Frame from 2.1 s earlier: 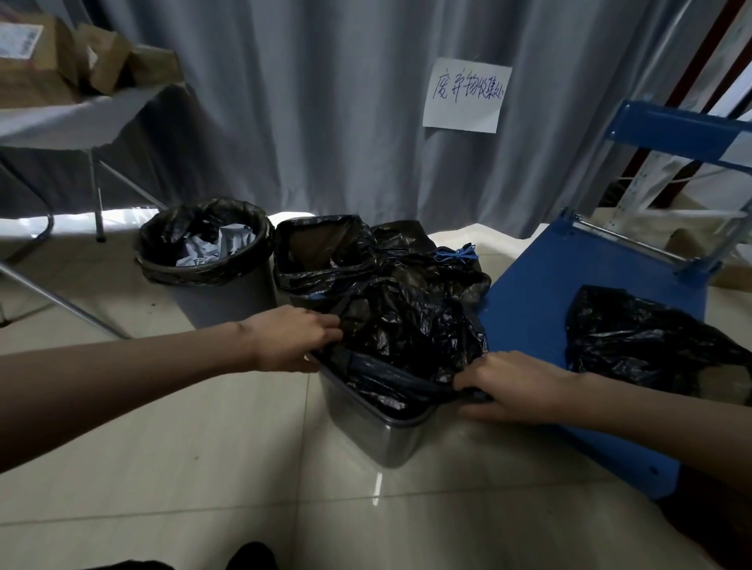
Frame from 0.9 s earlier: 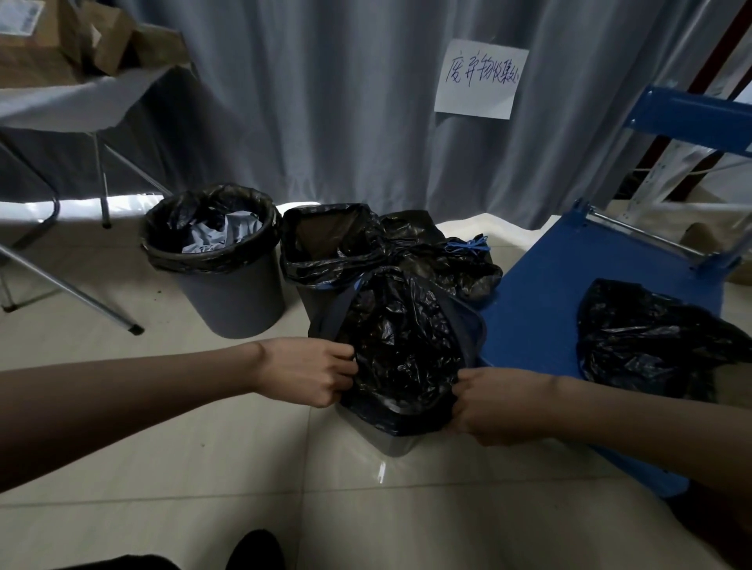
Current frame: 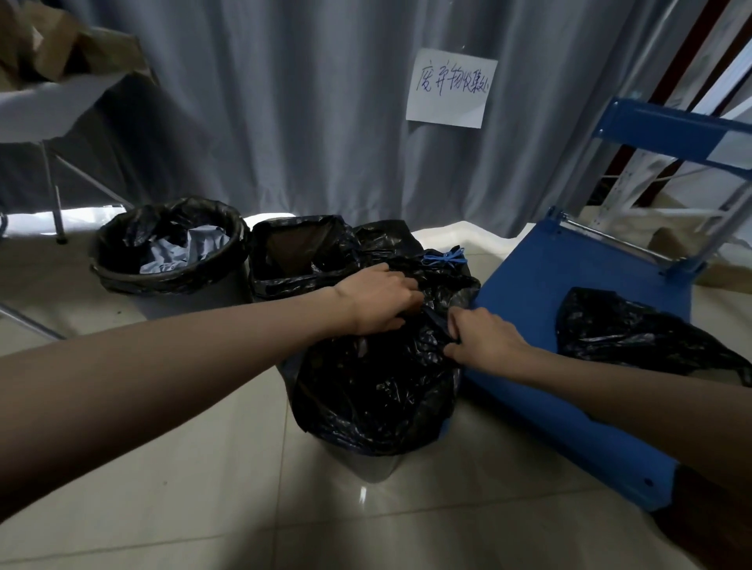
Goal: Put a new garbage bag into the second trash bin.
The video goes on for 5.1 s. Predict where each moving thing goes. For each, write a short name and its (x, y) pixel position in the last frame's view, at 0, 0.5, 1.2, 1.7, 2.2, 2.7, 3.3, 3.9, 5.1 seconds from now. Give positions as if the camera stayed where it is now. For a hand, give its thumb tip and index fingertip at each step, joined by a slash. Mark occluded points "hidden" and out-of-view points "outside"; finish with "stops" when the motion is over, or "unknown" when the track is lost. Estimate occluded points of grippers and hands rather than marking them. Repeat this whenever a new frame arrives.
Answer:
square gray trash bin: (371, 405) (371, 405) (371, 405) (371, 405) (364, 415) (368, 410) (370, 424) stops
empty black garbage bag: (374, 376) (377, 372) (373, 370) (368, 370) (360, 372) (364, 372) (365, 394) (367, 393) (371, 393)
left hand: (404, 320)/(419, 300) (445, 300)/(445, 298) (363, 307)/(365, 279) (290, 336)/(287, 321) (258, 372)/(258, 347) (272, 383)/(223, 377) (339, 402)/(342, 357) (328, 409)/(340, 350) (343, 459)/(323, 432)
right hand: (446, 345)/(456, 333) (469, 336)/(474, 329) (421, 323)/(426, 312) (332, 412)/(360, 407) (367, 469)/(381, 439) (378, 466)/(385, 435) (361, 419)/(392, 420) (390, 400)/(377, 358) (420, 490)/(420, 451)

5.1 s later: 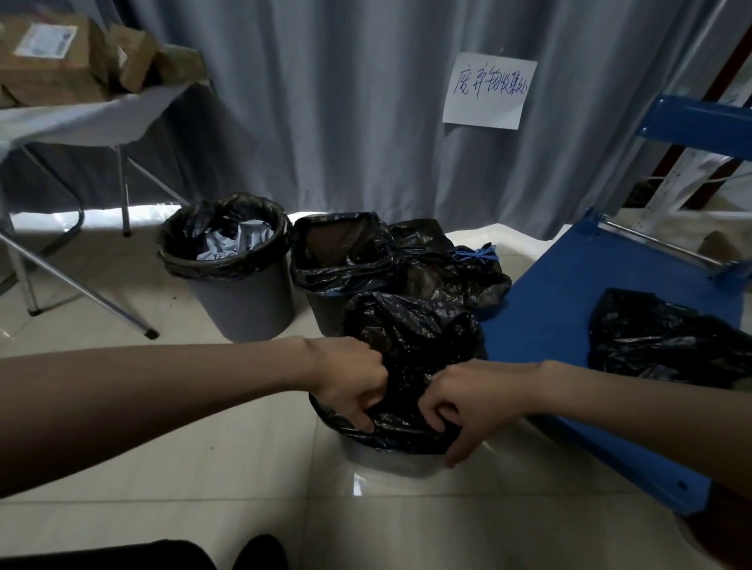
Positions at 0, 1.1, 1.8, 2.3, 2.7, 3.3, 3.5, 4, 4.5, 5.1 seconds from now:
square gray trash bin: (397, 405) (401, 390) (398, 389) (400, 386) (401, 384) (402, 387) (397, 388) (387, 401) (381, 411) (378, 410)
empty black garbage bag: (402, 370) (401, 351) (399, 352) (402, 354) (403, 354) (405, 357) (398, 360) (389, 375) (382, 388) (382, 380)
left hand: (374, 428)/(357, 403) (406, 405)/(408, 393) (350, 406)/(366, 385) (326, 398)/(326, 408) (305, 424)/(310, 425) (320, 394)/(323, 406) (310, 409)/(312, 419) (351, 338)/(361, 306) (334, 399)/(346, 362) (386, 445)/(383, 430)
right hand: (444, 460)/(445, 426) (475, 397)/(478, 381) (414, 409)/(427, 398) (422, 407)/(428, 398) (424, 405)/(424, 400) (424, 410)/(412, 403) (431, 405)/(410, 400) (453, 392)/(416, 401) (471, 372)/(427, 376) (455, 386)/(458, 371)

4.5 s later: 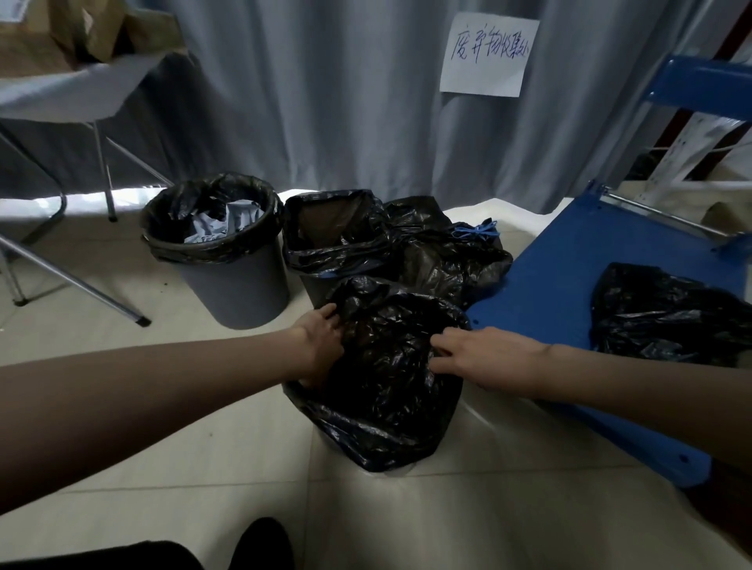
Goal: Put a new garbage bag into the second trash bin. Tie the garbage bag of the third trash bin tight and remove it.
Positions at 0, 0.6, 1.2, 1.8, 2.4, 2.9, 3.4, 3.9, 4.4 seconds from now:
square gray trash bin: (381, 394) (377, 392) (348, 382) (212, 377) (80, 416) (75, 412) stops
empty black garbage bag: (381, 370) (380, 363) (345, 359) (195, 351) (43, 393) (29, 402) stops
round gray trash bin: (223, 251) (223, 251) (223, 251) (223, 251) (223, 251) (223, 251) (217, 246) (202, 285) (257, 352)
black drawstring bag with crumpled white waste: (213, 220) (213, 220) (213, 220) (213, 220) (213, 220) (213, 220) (207, 218) (191, 256) (251, 326)
left hand: (332, 383)/(344, 345) (386, 429)/(382, 413) (366, 410)/(386, 403) (213, 406)/(209, 363) (43, 377)/(32, 365) (162, 234)/(158, 252) (180, 239)/(146, 236) (150, 257)/(128, 270) (206, 304)/(182, 289)
right hand: (472, 352)/(427, 358) (456, 367)/(460, 352) (420, 377)/(421, 324) (254, 365)/(268, 319) (155, 342)/(172, 324) (247, 250)/(254, 250) (251, 231)/(266, 219) (231, 268)/(253, 249) (320, 317)/(325, 289)

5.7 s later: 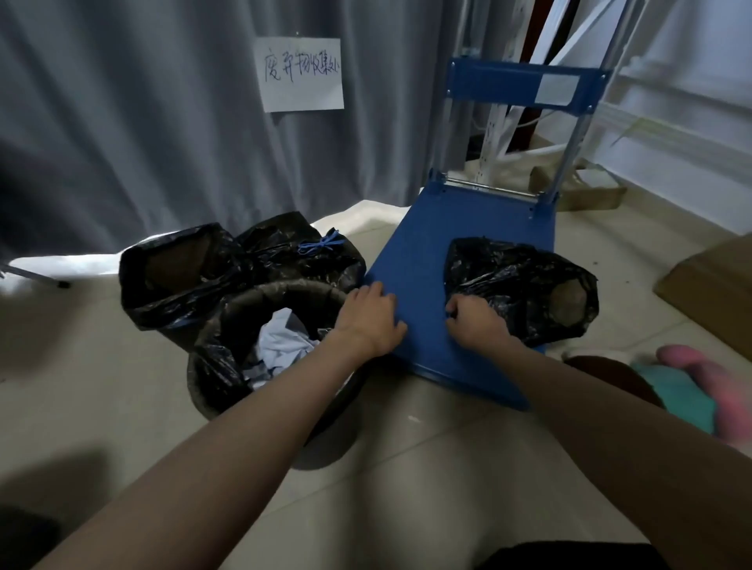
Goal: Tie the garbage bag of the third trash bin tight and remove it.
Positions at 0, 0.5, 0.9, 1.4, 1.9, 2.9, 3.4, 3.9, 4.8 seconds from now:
black drawstring bag with crumpled white waste: (277, 353) (277, 353) (277, 353) (277, 361) (277, 365) (275, 370) stops
black bag with brown contents: (521, 290) (514, 297) (489, 309) stops
left hand: (404, 317)/(391, 297) (400, 339)/(393, 328) (362, 301)/(362, 286) (228, 295)/(230, 285) (222, 288)/(224, 295) (270, 292)/(259, 283) (251, 296)/(243, 283) (226, 304)/(207, 290) (195, 363)/(182, 351)
right hand: (450, 319)/(450, 315) (465, 362)/(464, 347) (393, 308)/(397, 327) (353, 304)/(361, 313) (343, 289)/(351, 297) (305, 288)/(293, 271) (338, 277)/(324, 277) (327, 305)/(341, 296) (351, 351)/(362, 345)

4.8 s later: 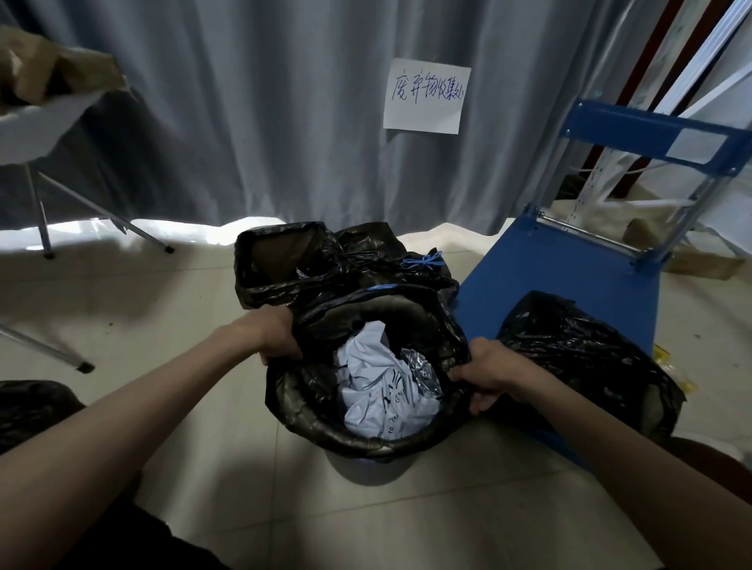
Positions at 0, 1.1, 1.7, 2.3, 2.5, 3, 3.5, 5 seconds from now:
black drawstring bag with crumpled white waste: (369, 374) (363, 341) (355, 344) (367, 331) (375, 332) (367, 331) (370, 324) (377, 327)
left hand: (302, 353)/(289, 338) (269, 338)/(259, 317) (394, 412)/(376, 392) (334, 381)/(339, 368) (352, 369)/(363, 370) (316, 329)/(299, 293) (293, 272)/(286, 266) (389, 268)/(393, 239)
right hand: (452, 377)/(462, 373) (460, 355)/(474, 348) (410, 386)/(406, 372) (419, 365)/(421, 368) (436, 355)/(438, 359) (438, 342)/(455, 330) (468, 331)/(468, 311) (439, 307)/(454, 292)

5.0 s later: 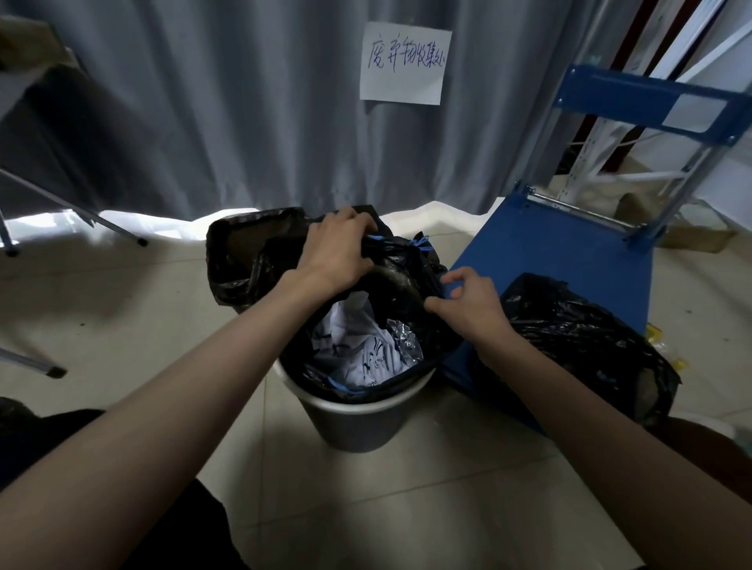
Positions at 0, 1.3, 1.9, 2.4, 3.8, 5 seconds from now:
black drawstring bag with crumpled white waste: (358, 323) (354, 324) (353, 322) (356, 327) (354, 331) (347, 334)
left hand: (370, 257)/(374, 225) (353, 213)/(354, 217) (391, 232)/(392, 232) (352, 259)/(350, 254) (377, 249)/(376, 247) (356, 374)/(346, 359)
right hand: (425, 299)/(441, 281) (416, 284)/(410, 284) (379, 253)/(381, 249) (403, 240)/(402, 239) (390, 297)/(397, 293) (357, 355)/(358, 355)

